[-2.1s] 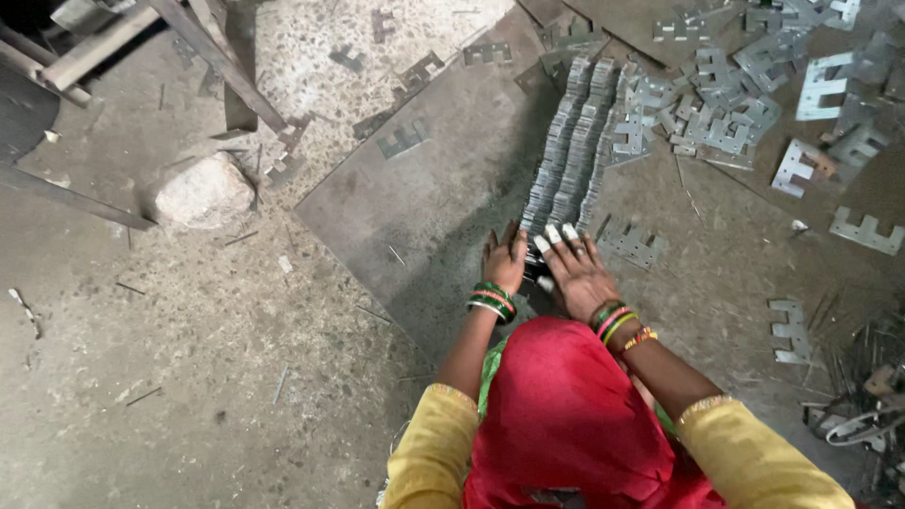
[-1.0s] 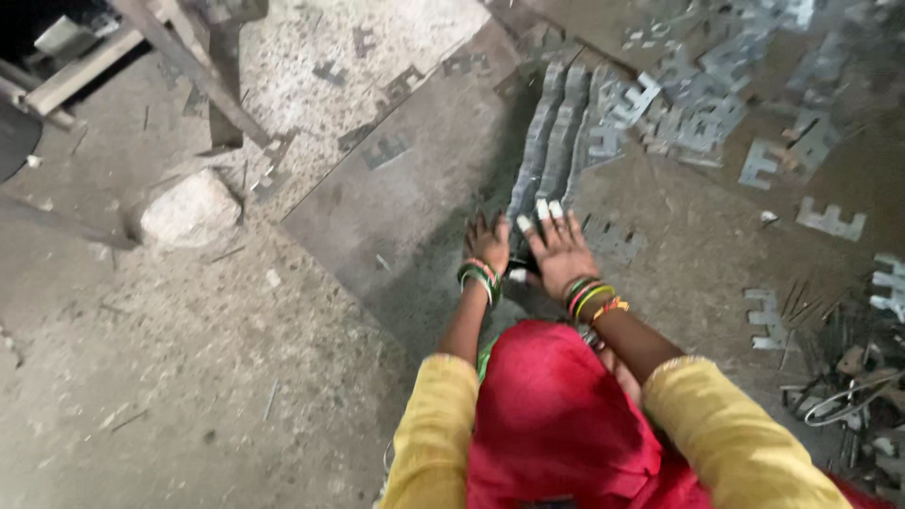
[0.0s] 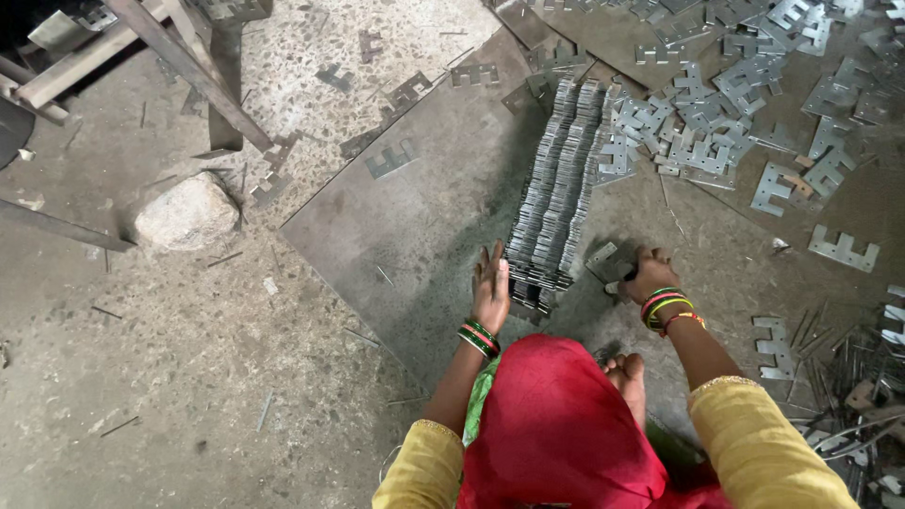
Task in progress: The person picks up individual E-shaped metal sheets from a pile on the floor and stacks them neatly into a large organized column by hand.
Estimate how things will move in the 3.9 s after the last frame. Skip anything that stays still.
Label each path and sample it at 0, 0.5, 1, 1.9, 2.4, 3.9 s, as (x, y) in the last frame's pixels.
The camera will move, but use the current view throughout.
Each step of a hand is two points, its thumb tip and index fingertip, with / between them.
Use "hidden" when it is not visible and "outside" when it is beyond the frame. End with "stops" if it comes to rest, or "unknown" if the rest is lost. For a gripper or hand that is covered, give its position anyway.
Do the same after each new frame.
E-shaped metal sheet: (611, 263) (643, 291) (641, 241) (663, 233) (568, 276) (604, 247)
left hand: (504, 265)/(497, 242) (484, 255)/(481, 238) (518, 249)/(507, 238) (518, 251)/(508, 243) (513, 252)/(509, 243) (505, 242)/(502, 230)
right hand: (622, 285)/(639, 256) (615, 302)/(624, 288) (627, 267)/(643, 256) (641, 266)/(661, 256) (591, 290)/(610, 274) (589, 274)/(610, 257)

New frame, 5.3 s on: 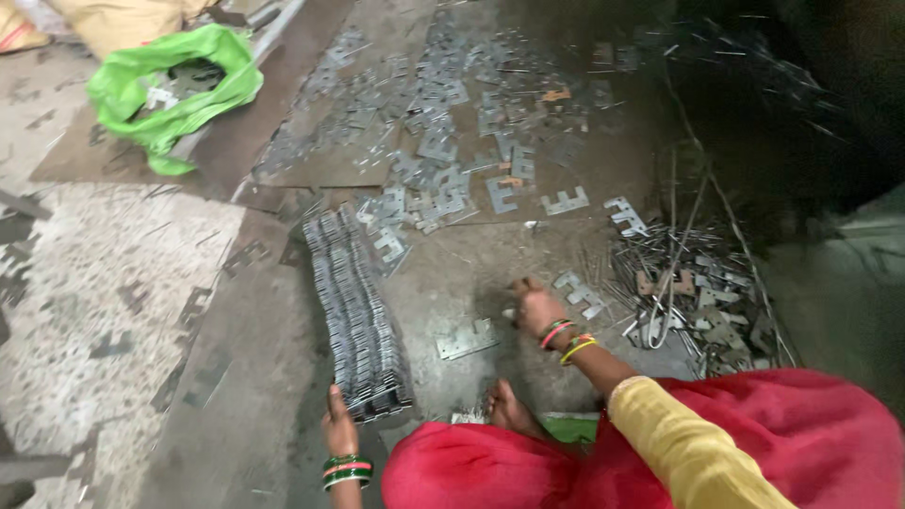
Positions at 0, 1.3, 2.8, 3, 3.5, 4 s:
long bent wire tongs: (676, 254) (698, 214) (605, 190) (591, 217) (463, 237) (575, 203)
left hand: (334, 386)/(343, 393) (498, 339)/(483, 324) (344, 454)/(342, 425) (418, 423)/(406, 391) (459, 312)/(421, 294) (481, 278)/(430, 273)
right hand: (514, 316)/(515, 287) (703, 272)/(735, 292) (616, 412)/(612, 372) (655, 315)/(652, 280) (498, 251)/(498, 230) (631, 223)/(628, 213)

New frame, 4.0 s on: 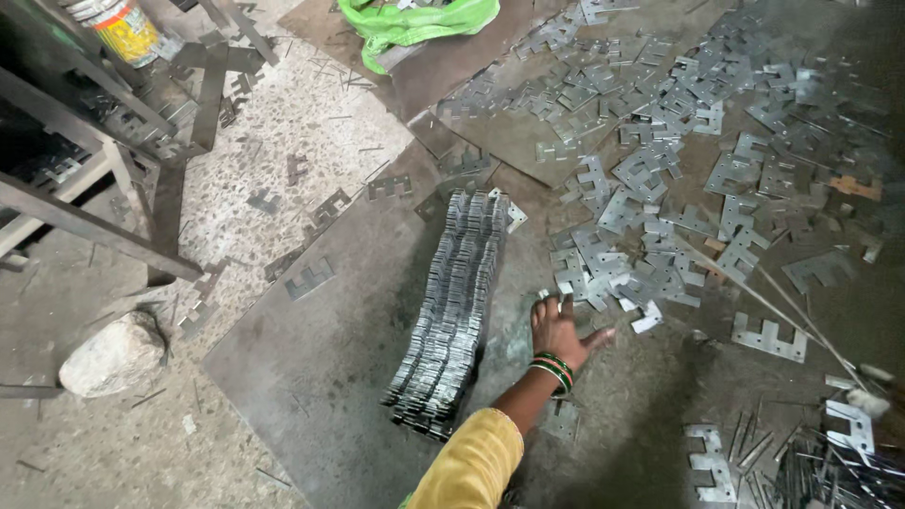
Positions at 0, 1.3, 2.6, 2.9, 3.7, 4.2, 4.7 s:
long bent wire tongs: (782, 311) (633, 59) (688, 66) (667, 68) (752, 20) (726, 61) (716, 232)
pile of loose E-shaped metal sheets: (665, 191) (637, 133) (670, 165) (664, 168) (669, 196) (670, 197) (682, 218)
left hand: (606, 329)/(556, 287) (569, 258)/(525, 230) (569, 251)/(526, 223) stops
right hand: (847, 390)/(851, 373) (679, 131)/(688, 121) (732, 146)/(748, 136) (703, 153)/(710, 140) (747, 75)/(771, 68) (730, 142)/(738, 134) (768, 366)/(791, 359)

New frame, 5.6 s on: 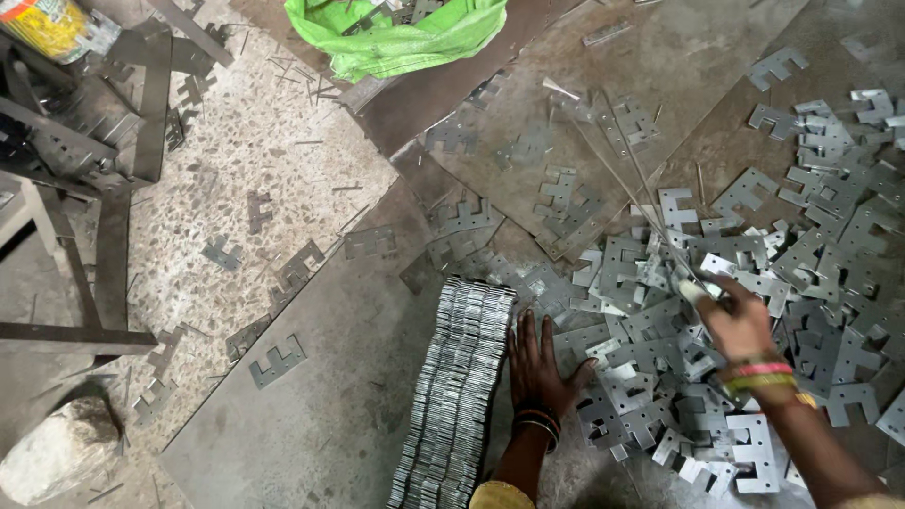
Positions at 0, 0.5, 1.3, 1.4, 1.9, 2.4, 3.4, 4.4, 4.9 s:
long bent wire tongs: (639, 191) (518, 183) (659, 184) (645, 173) (730, 403) (727, 428) (571, 290) (754, 478) (800, 498)
pile of loose E-shaped metal sheets: (735, 297) (735, 297) (717, 335) (724, 338) (723, 341) (720, 347) (720, 357) (727, 372) (760, 391)
left hand: (594, 362)/(541, 317) (592, 359)/(539, 317) (589, 368)/(529, 321) (590, 370)/(529, 321) (594, 377)/(532, 323) (595, 385)/(543, 329) (594, 404)/(530, 340) (595, 414)/(532, 344) (612, 416)/(557, 366)
right hand: (696, 293)/(701, 272) (587, 264)/(589, 245) (693, 261)/(701, 242) (682, 274)/(688, 253) outside outside (648, 384)/(671, 345) outside outside

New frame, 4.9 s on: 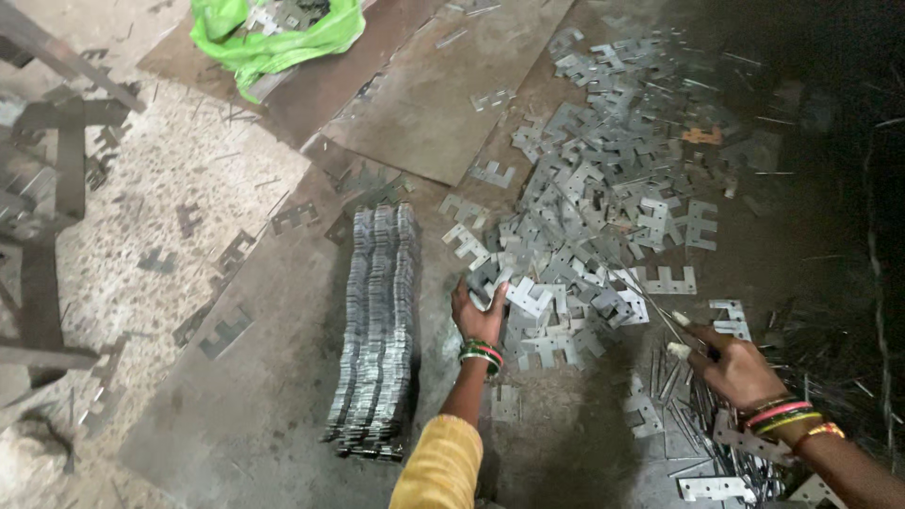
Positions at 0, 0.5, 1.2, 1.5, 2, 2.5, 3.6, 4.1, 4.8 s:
long bent wire tongs: (643, 294) (719, 227) (805, 241) (689, 129) (644, 75) (660, 289) (802, 298) (820, 381) outside
pile of loose E-shaped metal sheets: (587, 226) (606, 223) (608, 241) (602, 232) (605, 234) (615, 257) (607, 295) (605, 313) (619, 306)
left hand: (512, 292)/(467, 278) (505, 299)/(487, 309) (512, 292)/(468, 275) (512, 291)/(468, 275) (512, 292)/(469, 277) (528, 314)/(490, 292) (533, 405)/(485, 367) (539, 414)/(491, 371) (540, 383)/(499, 354)
right hand: (686, 355)/(685, 321) (730, 296)/(756, 290) (805, 365)/(837, 339) (699, 242)/(722, 223) (658, 147)/(666, 146) (644, 374)/(656, 346) (731, 332)/(754, 328) (746, 428)/(787, 416) (768, 352)/(798, 344)

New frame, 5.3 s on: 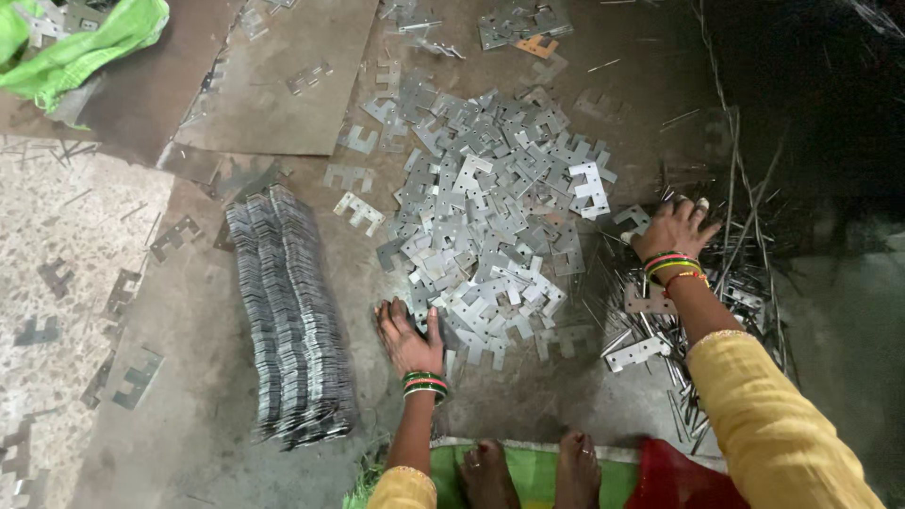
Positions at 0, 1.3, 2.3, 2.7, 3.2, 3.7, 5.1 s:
E-shaped metal sheet: hidden hidden (435, 313) (419, 310) (416, 309) (463, 343) (447, 337)
E-shaped metal sheet: hidden hidden (471, 315) (478, 306) (485, 289) (474, 320) (445, 330)
left hand: (432, 310)/(393, 299) (431, 310)/(392, 300) (447, 312)/(423, 304) (409, 312)/(403, 319) (439, 323)/(431, 308) (434, 320)/(457, 313) (418, 309)/(435, 296)
right hand: (635, 238)/(666, 207) (568, 289)/(567, 267) (472, 337)/(483, 311) (484, 338)/(485, 320) (503, 298)/(502, 287) (517, 297)/(512, 278) (535, 281)/(519, 273)

